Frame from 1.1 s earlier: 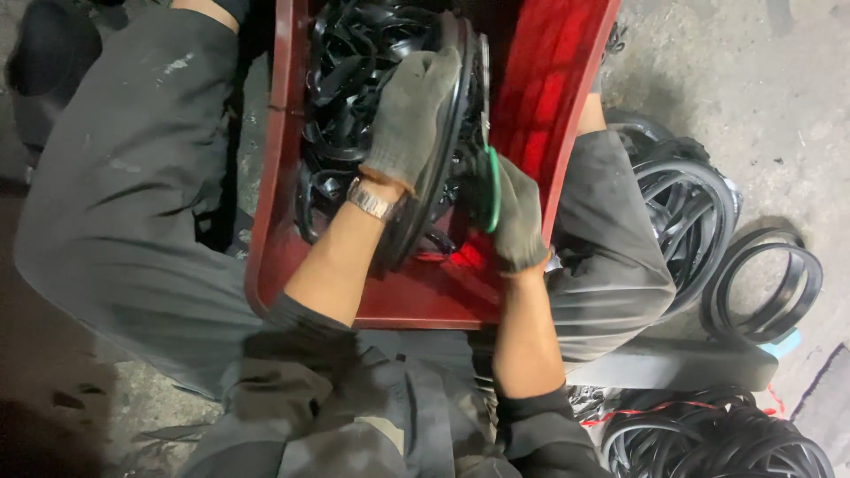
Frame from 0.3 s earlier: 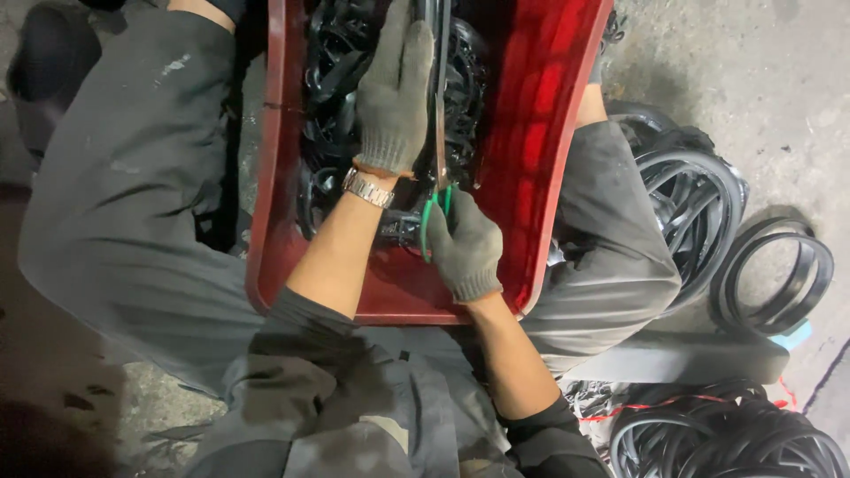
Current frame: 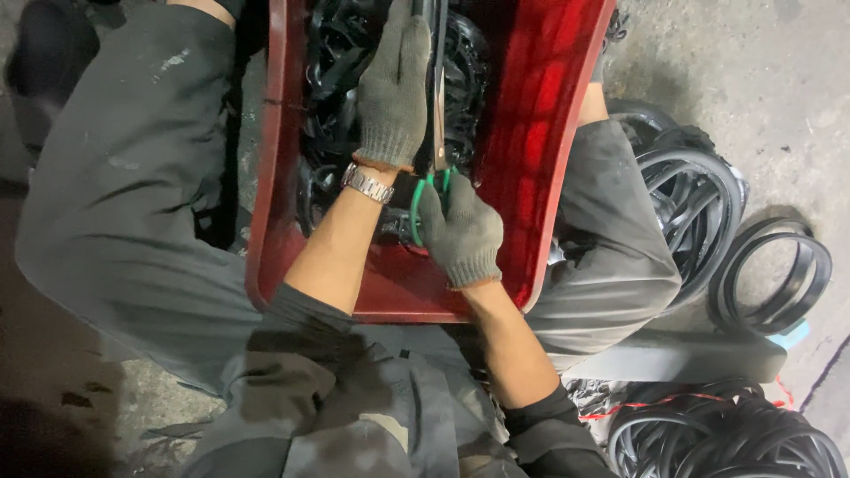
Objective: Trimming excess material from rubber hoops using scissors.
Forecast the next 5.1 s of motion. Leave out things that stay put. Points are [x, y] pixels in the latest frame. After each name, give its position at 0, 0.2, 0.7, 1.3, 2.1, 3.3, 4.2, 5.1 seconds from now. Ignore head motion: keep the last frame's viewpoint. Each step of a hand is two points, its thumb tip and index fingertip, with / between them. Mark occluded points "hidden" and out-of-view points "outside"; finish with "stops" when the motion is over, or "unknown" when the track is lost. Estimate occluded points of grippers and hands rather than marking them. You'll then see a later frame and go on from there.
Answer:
green-handled scissors: [438, 159] [450, 137] [469, 73] [494, 16] [480, 201] [452, 128] [466, 34] [487, 176]
black rubber hoop: [430, 80] [443, 72] [447, 89] [461, 93] [471, 106] [438, 92] [439, 95] [465, 117]
left hand: [417, 39]/outside [425, 44]/outside [438, 55]/[424, 15] [445, 72]/[434, 35] [462, 75]/[472, 51] [427, 47]/[414, 3] [430, 52]/[413, 13] [451, 68]/[465, 77]
right hand: [426, 187]/[443, 183] [433, 176]/[448, 165] [466, 91]/[477, 122] [497, 29]/[492, 79] [473, 224]/[455, 222] [442, 152]/[456, 166] [471, 45]/[478, 88] [484, 200]/[467, 205]

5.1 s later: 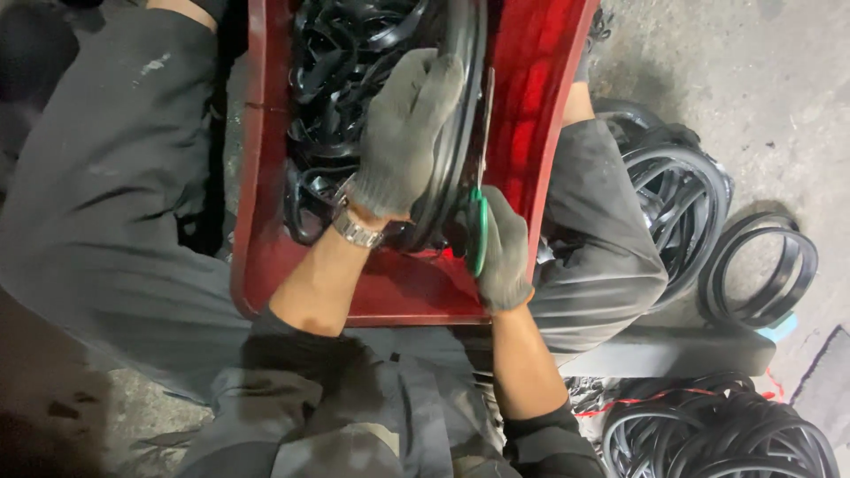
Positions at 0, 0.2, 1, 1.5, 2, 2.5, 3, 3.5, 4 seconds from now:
green-handled scissors: [481, 175] [468, 184] [440, 172] [452, 134] [479, 41] [453, 166] [434, 179] [461, 98] [462, 142]
black rubber hoop: [457, 117] [453, 100] [430, 84] [444, 74] [451, 81] [438, 99] [428, 83] [441, 91] [442, 126]
left hand: [442, 67]/[456, 75] [444, 67]/[453, 63] [416, 43]/outside [428, 50]/[420, 1] [444, 59]/[438, 16] [434, 46]/[423, 11] [422, 47]/outside [436, 52]/[420, 2] [441, 41]/[446, 32]
right hand: [478, 200]/[461, 205] [464, 215]/[451, 209] [428, 199]/[447, 185] [438, 165]/[450, 170] [479, 64]/[475, 83] [454, 188]/[446, 191] [421, 216]/[423, 209] [453, 117]/[464, 140] [465, 160]/[451, 168]

